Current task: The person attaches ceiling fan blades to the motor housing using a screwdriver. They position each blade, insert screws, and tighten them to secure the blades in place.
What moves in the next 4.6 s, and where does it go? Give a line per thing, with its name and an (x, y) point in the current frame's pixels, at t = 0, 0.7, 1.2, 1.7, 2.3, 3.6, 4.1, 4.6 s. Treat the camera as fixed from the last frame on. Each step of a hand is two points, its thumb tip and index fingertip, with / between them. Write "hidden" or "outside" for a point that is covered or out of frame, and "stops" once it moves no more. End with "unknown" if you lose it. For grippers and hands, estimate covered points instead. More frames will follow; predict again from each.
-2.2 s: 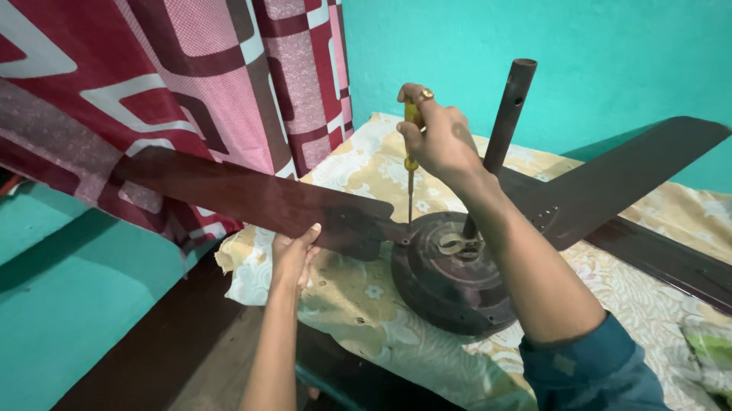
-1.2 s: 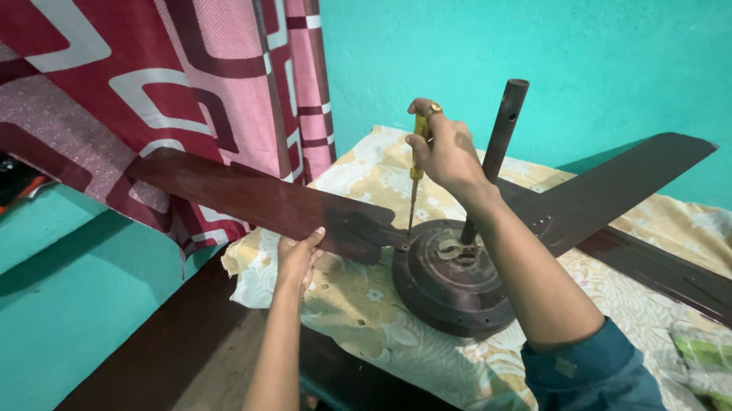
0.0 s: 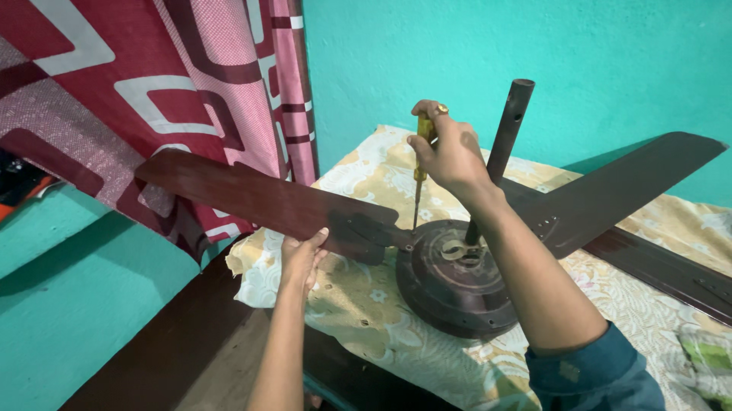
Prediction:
yellow-handled screwdriver: (421, 172) (413, 172) (406, 174) (589, 85) (554, 262) (604, 296) stops
left hand: (325, 232)/(312, 221) (324, 233)/(310, 220) (322, 232)/(308, 221) (336, 236)/(327, 225) (432, 241)/(407, 213) (541, 251)/(528, 225) stops
right hand: (412, 140)/(417, 110) (400, 143)/(409, 111) (387, 143)/(395, 113) (545, 94)/(581, 29) (547, 274)/(551, 269) (536, 281)/(528, 258) (525, 264)/(518, 255) (545, 287)/(540, 280)

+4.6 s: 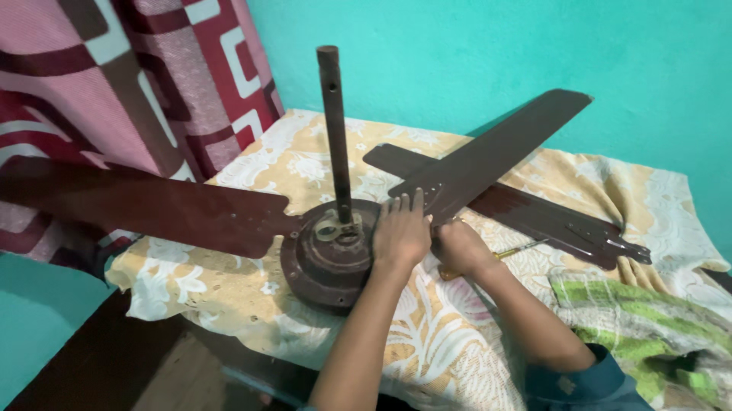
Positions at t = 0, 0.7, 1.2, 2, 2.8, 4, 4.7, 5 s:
brown fan blade: (149, 207) (135, 202) (170, 201) (180, 189) (188, 189) stops
left hand: (429, 218)/(415, 190) (273, 206)/(261, 192) (228, 221)/(214, 232) (255, 221)/(253, 220) stops
right hand: (439, 249)/(436, 243) (317, 242)/(306, 230) (285, 211)/(281, 206) (298, 198)/(293, 194) (296, 209)/(291, 204) (289, 218)/(295, 211) (290, 227)/(293, 221) (293, 226)/(290, 223)

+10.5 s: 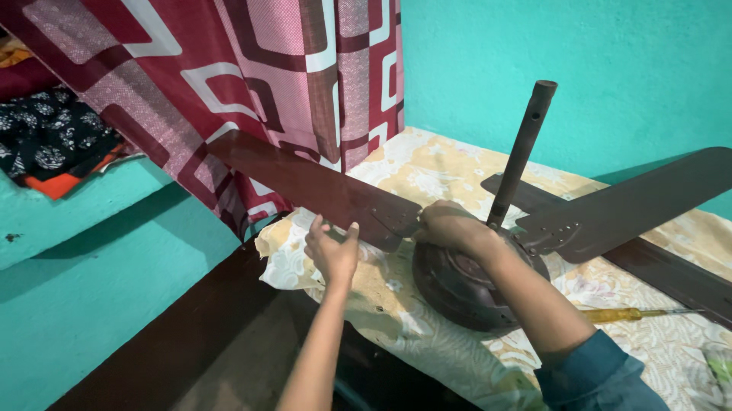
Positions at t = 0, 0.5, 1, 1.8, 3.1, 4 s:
left hand: (355, 230)/(319, 218) (398, 239)/(392, 225) (394, 263)/(397, 256) (423, 258)/(417, 241) (389, 274)/(400, 261) (406, 223)/(369, 172)
right hand: (416, 237)/(426, 229) (423, 247)/(415, 239) (418, 236)/(407, 233) (428, 232)/(413, 229) stops

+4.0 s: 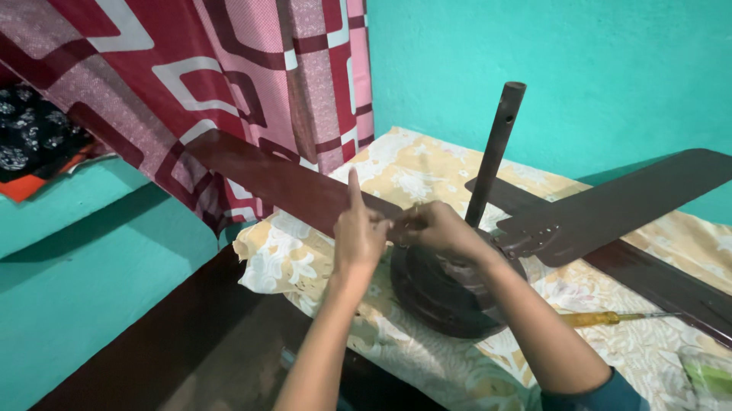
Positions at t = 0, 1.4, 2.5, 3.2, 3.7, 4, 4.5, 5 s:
left hand: (385, 224)/(347, 172) (390, 249)/(382, 247) (392, 253)/(387, 255) (407, 250)/(397, 238) (400, 244)/(398, 234) (397, 244)/(397, 235) (400, 245)/(391, 240) (386, 254)/(386, 245)
right hand: (404, 238)/(393, 226) (411, 232)/(407, 226) stops

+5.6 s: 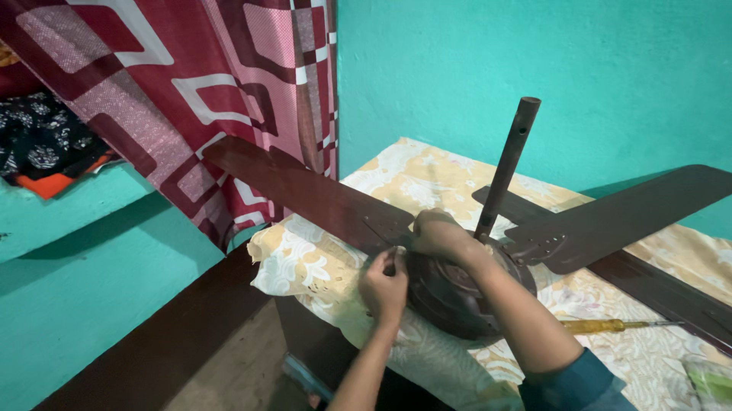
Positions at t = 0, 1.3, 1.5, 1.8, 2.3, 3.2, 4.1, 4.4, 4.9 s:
left hand: (401, 250)/(396, 252) (397, 251)/(391, 246) (400, 255)/(394, 258) (403, 254)/(396, 256) (388, 245)/(390, 249) (378, 237)/(372, 232) (379, 239)/(372, 239) (379, 239)/(372, 237) (383, 236)/(341, 242)

